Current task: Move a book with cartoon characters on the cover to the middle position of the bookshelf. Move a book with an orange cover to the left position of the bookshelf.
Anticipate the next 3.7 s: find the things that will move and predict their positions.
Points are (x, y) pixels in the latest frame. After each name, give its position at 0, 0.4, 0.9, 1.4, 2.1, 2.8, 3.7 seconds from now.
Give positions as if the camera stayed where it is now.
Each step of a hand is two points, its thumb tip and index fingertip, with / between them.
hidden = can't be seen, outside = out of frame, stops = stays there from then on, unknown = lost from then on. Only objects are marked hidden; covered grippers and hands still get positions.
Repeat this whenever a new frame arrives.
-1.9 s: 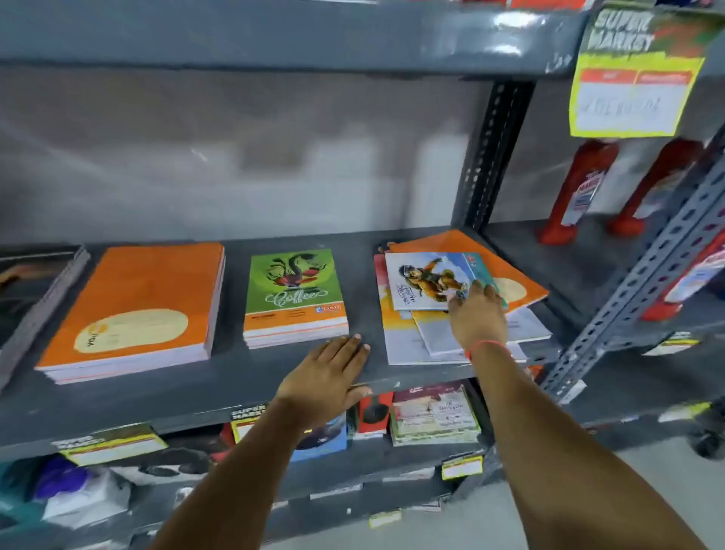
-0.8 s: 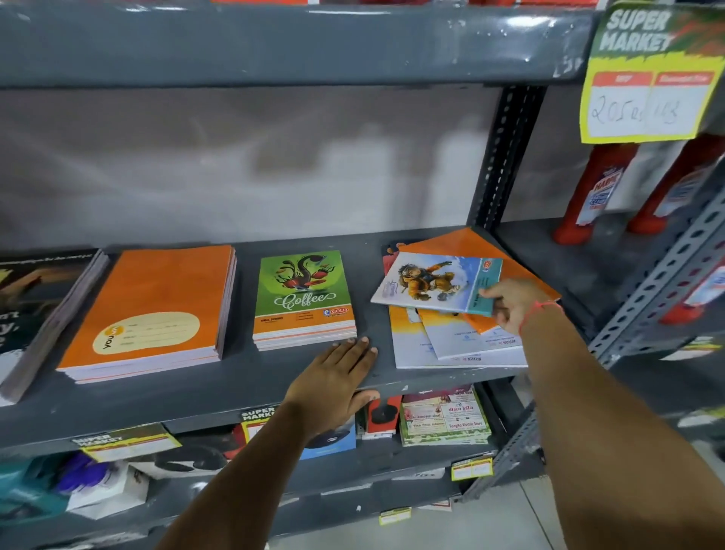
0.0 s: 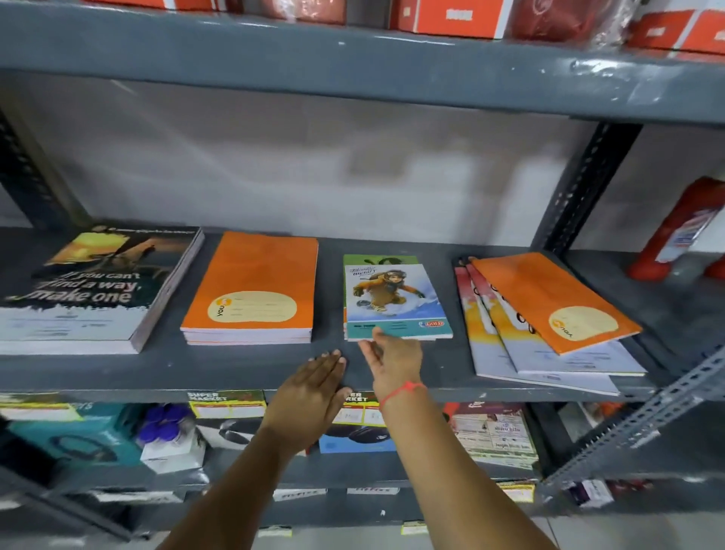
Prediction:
orange notebook with oval label: (549, 298) (549, 298) (549, 298) (546, 299) (528, 261) (257, 272) (259, 284)
left hand: (351, 376)/(341, 379) (349, 379)/(341, 374) (453, 359)/(447, 373) (527, 323)/(546, 327) (501, 286)/(518, 286) (195, 302)/(194, 304) (407, 288)/(421, 294)
right hand: (369, 330)/(381, 319) (370, 326)/(369, 331) (475, 320)/(486, 329) (604, 324)/(612, 322) (580, 283)/(594, 278) (292, 299)/(301, 306) (494, 290)/(486, 290)

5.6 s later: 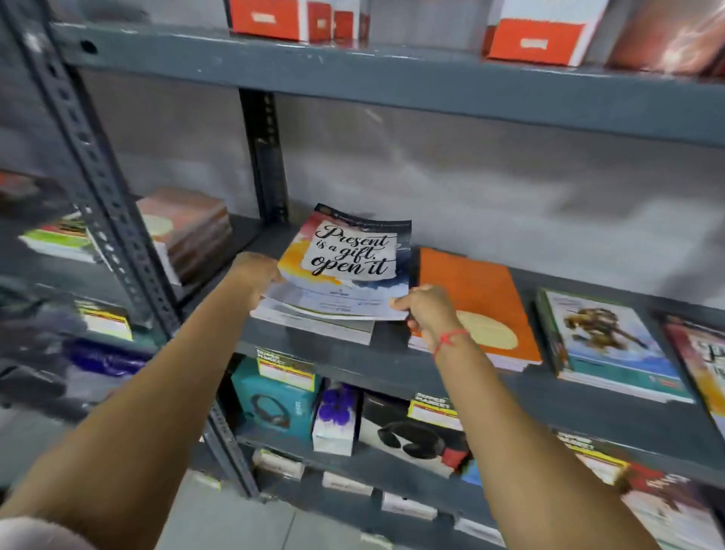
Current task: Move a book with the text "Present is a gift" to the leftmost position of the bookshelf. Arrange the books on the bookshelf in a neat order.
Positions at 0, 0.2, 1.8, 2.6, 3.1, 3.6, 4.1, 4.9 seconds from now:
"Present is a gift" book: (346, 262) (334, 266) (296, 261) (296, 261) (296, 261) (296, 261) hidden hidden
"Present is a gift" book: (705, 363) (705, 363) outside outside (606, 295) (344, 272) (330, 283) (324, 282)
right hand: (387, 303)/(410, 302) (365, 310)/(379, 313) outside outside (709, 357)/outside (398, 320)/(398, 317) (378, 322)/(389, 314) (349, 351)/(377, 316)

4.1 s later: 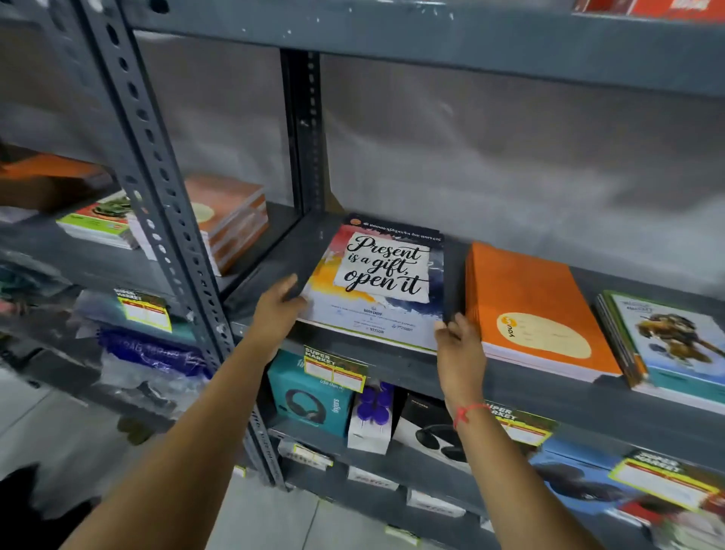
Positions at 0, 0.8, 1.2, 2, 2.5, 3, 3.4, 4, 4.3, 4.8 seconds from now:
"Present is a gift" book: (379, 278) (372, 277) (373, 272) (376, 268) (379, 264) (378, 263) (379, 261) (371, 262) stops
left hand: (307, 300)/(297, 284) (300, 322)/(303, 288) (299, 320)/(301, 288) (306, 305)/(303, 282) (308, 299)/(305, 282) (303, 302)/(301, 283) (303, 300)/(300, 283) (497, 332)/(473, 307) (495, 343)/(472, 310) (484, 339)/(481, 319)
right hand: (437, 324)/(445, 314) (404, 352)/(431, 315) (412, 345)/(432, 313) (410, 338)/(429, 311) (411, 330)/(431, 307) (417, 329)/(432, 311) (421, 327)/(432, 310) (631, 347)/(637, 338) (589, 359)/(598, 337) (593, 367)/(597, 341)

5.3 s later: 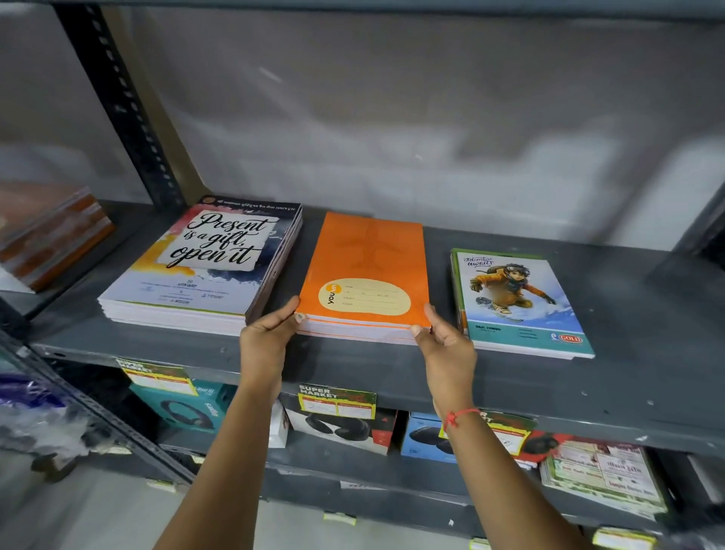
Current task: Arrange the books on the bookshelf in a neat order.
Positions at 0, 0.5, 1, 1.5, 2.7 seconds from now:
left hand: (301, 316)/(295, 299) (292, 316)/(285, 300) (484, 337)/(465, 306) (470, 339)/(459, 309) (460, 333)/(455, 320)
right hand: (414, 326)/(426, 305) (421, 332)/(429, 307) (579, 335)/(597, 318) (565, 351)/(571, 320) (563, 348)/(574, 324)

